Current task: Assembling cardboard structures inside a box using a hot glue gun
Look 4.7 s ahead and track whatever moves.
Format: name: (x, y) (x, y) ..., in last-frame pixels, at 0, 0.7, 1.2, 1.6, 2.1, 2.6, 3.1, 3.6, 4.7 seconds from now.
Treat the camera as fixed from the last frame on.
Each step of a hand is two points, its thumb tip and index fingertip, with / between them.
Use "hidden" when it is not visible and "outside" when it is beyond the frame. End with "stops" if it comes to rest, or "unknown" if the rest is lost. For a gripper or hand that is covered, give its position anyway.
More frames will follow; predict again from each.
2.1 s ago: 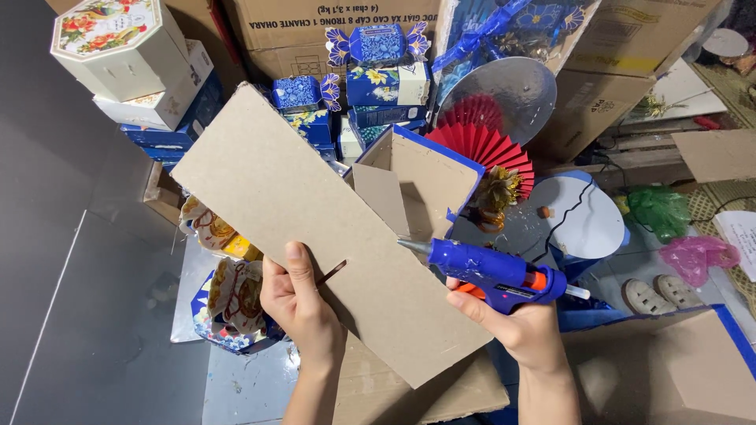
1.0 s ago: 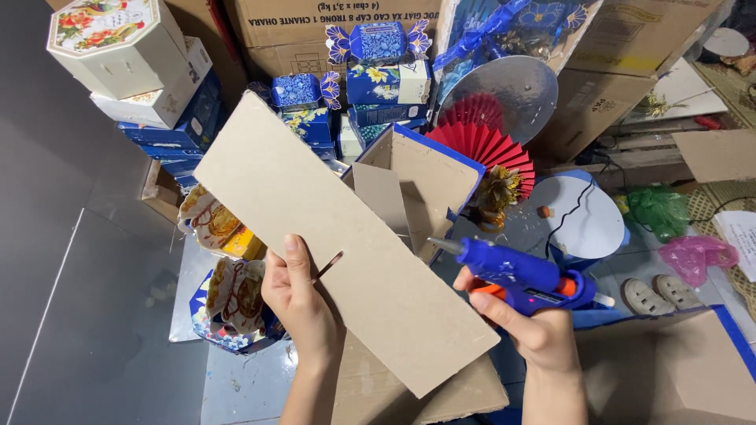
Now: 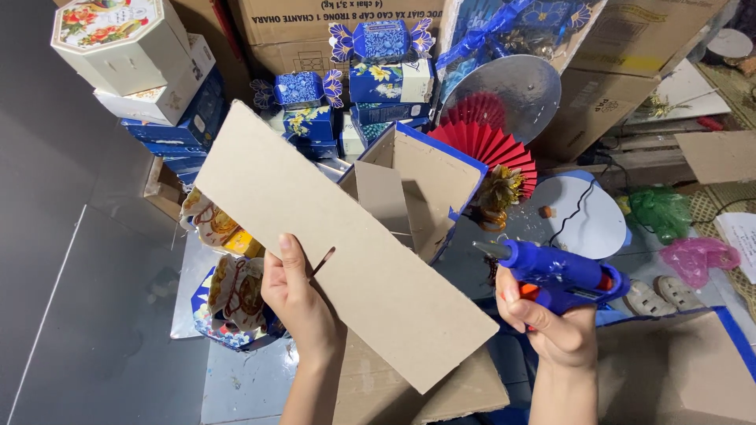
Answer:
blue hot glue gun: (560, 273) (521, 278) (515, 267) (554, 267) (538, 268) (507, 281) (508, 275) (535, 275) (517, 246)
long slotted cardboard strip: (340, 247) (317, 244) (338, 241) (324, 241) (322, 240) (316, 242) (352, 252) (327, 243) (288, 236)
left hand: (284, 241)/(296, 228) (267, 259)/(284, 268) (286, 243)/(292, 222) (263, 245)/(270, 225) (269, 249)/(287, 264) (265, 256)/(282, 269) (291, 238)/(296, 217) (265, 241)/(274, 222) (254, 267)/(271, 300)
right hand: (513, 302)/(509, 288) (476, 301)/(475, 286) (475, 304)/(484, 294) (512, 299)/(508, 292) (487, 298)/(498, 296) (474, 306)/(471, 251) (486, 320)/(460, 256) (497, 306)/(487, 288) (480, 269)/(497, 228)

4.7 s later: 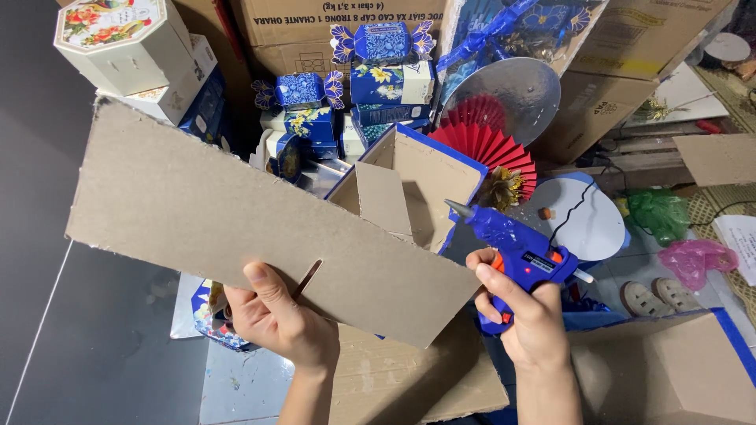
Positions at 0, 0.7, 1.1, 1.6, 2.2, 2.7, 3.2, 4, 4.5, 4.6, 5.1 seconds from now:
blue hot glue gun: (517, 248) (524, 253) (525, 251) (532, 256) (503, 249) (507, 275) (488, 296) (625, 289) (597, 254) (589, 259) (593, 261)
long slotted cardboard strip: (289, 236) (294, 235) (303, 238) (295, 232) (307, 198) (333, 197) (352, 201) (381, 242) (448, 287) (455, 290) (455, 286)
left hand: (255, 267)/(272, 300) (251, 260)/(269, 295) (279, 273)/(296, 270) (250, 253)/(263, 255) (357, 252)/(361, 270) (347, 239)/(346, 230) (356, 233)/(354, 219) (370, 292)/(389, 305) (417, 335)/(430, 327) (424, 337)/(433, 329) (428, 329)/(424, 336)
right hand: (480, 270)/(497, 229) (491, 267)/(493, 268) (492, 264)/(489, 262) (502, 263)/(499, 259) (467, 263)/(467, 257) (481, 282)/(473, 272) (454, 299)/(462, 306) (581, 294)/(575, 305) (552, 254)/(537, 254) (550, 252)/(553, 249) (541, 254)/(535, 266)

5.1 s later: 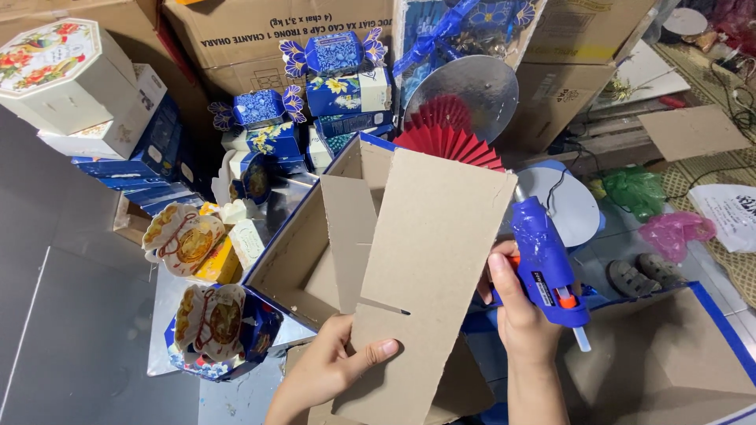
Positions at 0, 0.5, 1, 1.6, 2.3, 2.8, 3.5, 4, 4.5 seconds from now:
blue hot glue gun: (543, 260) (542, 263) (589, 265) (539, 261) (608, 253) (570, 251) (569, 255) (598, 254) (552, 251)
long slotted cardboard strip: (421, 295) (419, 301) (398, 308) (417, 304) (403, 313) (414, 319) (406, 322) (383, 314) (402, 324)
left hand: (395, 343)/(394, 349) (393, 353)/(392, 354) (362, 361)/(381, 350) (385, 360)/(369, 367) (360, 370)/(375, 359) (373, 372)/(378, 369) (367, 373)/(354, 377) (347, 366)/(352, 363) (360, 376)/(360, 376)
right hand: (494, 257)/(490, 269) (498, 260)/(496, 263) (545, 255)/(537, 262) (498, 257)/(497, 257) (567, 238)/(571, 245) (523, 246)/(523, 248) (524, 251)/(516, 245) (551, 241)/(546, 250) (507, 249)/(513, 245)

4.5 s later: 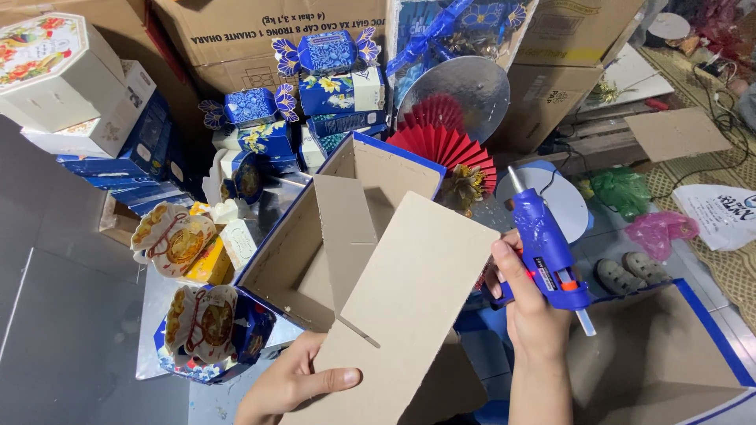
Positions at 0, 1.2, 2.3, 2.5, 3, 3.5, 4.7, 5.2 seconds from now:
blue hot glue gun: (545, 249) (556, 260) (532, 249) (528, 249) (539, 257) (554, 260) (522, 263) (520, 263)
long slotted cardboard strip: (397, 323) (410, 312) (407, 313) (409, 314) (413, 316) (374, 317) (397, 322) (397, 319)
left hand: (356, 376)/(355, 375) (382, 355)/(386, 360) (378, 362)/(391, 353) (380, 364)/(378, 371) (374, 368)/(373, 372) (342, 373)/(354, 359) (360, 376)/(354, 377) (359, 373)/(361, 363)
right hand: (500, 247)/(506, 243) (513, 242)/(511, 240) (487, 250)/(484, 243) (483, 253)/(482, 256) (492, 258)/(494, 272) (505, 248)/(504, 242) (488, 259)/(489, 249) (478, 262)/(477, 263)

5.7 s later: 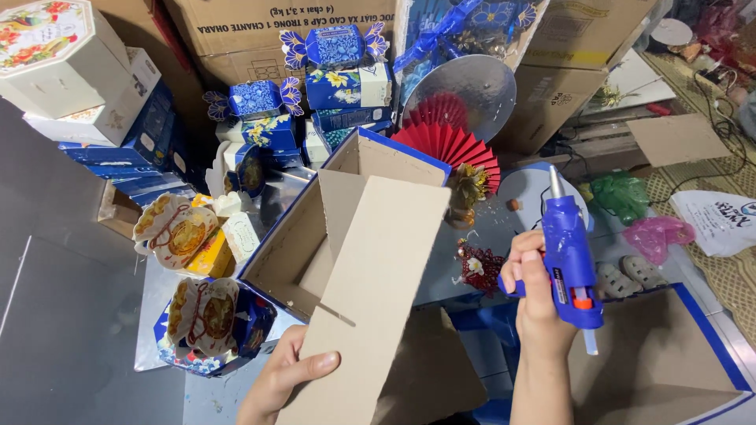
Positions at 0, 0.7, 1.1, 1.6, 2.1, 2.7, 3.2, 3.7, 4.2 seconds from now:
blue hot glue gun: (568, 260) (566, 253) (501, 254) (477, 286) (480, 242) (497, 223) (556, 233) (542, 263) (509, 283)
long slotted cardboard strip: (367, 311) (339, 289) (332, 265) (321, 210) (359, 205) (425, 202) (491, 193) (472, 203) (420, 211)
slotted cardboard divider strip: (340, 207) (340, 207) (340, 207) (340, 207) (340, 207) (340, 207) (352, 245) (366, 263) (380, 310)
left hand: (337, 361)/(356, 351) (319, 321)/(333, 280) (312, 275)/(320, 255) (300, 234)/(298, 208) (335, 242)/(315, 214) (383, 245)/(375, 216) (343, 250)/(337, 237) (343, 258)/(339, 225) (359, 264)/(349, 232)
right hand: (531, 249)/(525, 248) (515, 247)/(508, 255) (480, 269)/(486, 263) (465, 311)/(455, 293) (438, 260)/(448, 267) (449, 234)/(472, 229) (507, 233)/(531, 231) (494, 249)/(515, 259) (462, 267)/(492, 272)

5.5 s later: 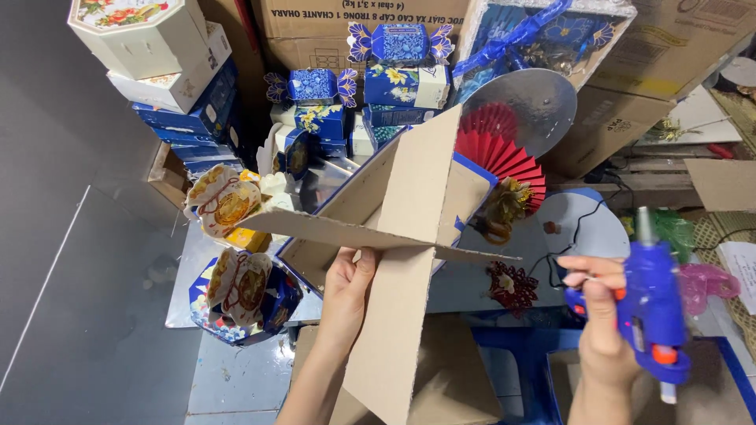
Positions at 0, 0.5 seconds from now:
blue hot glue gun: (652, 307) (589, 285)
long slotted cardboard strip: (408, 242) (423, 264)
slotted cardboard divider strip: (404, 260) (423, 282)
left hand: (370, 252)/(379, 234) (387, 262)/(363, 288)
right hand: (589, 278)/(587, 285) (530, 266)/(510, 265)

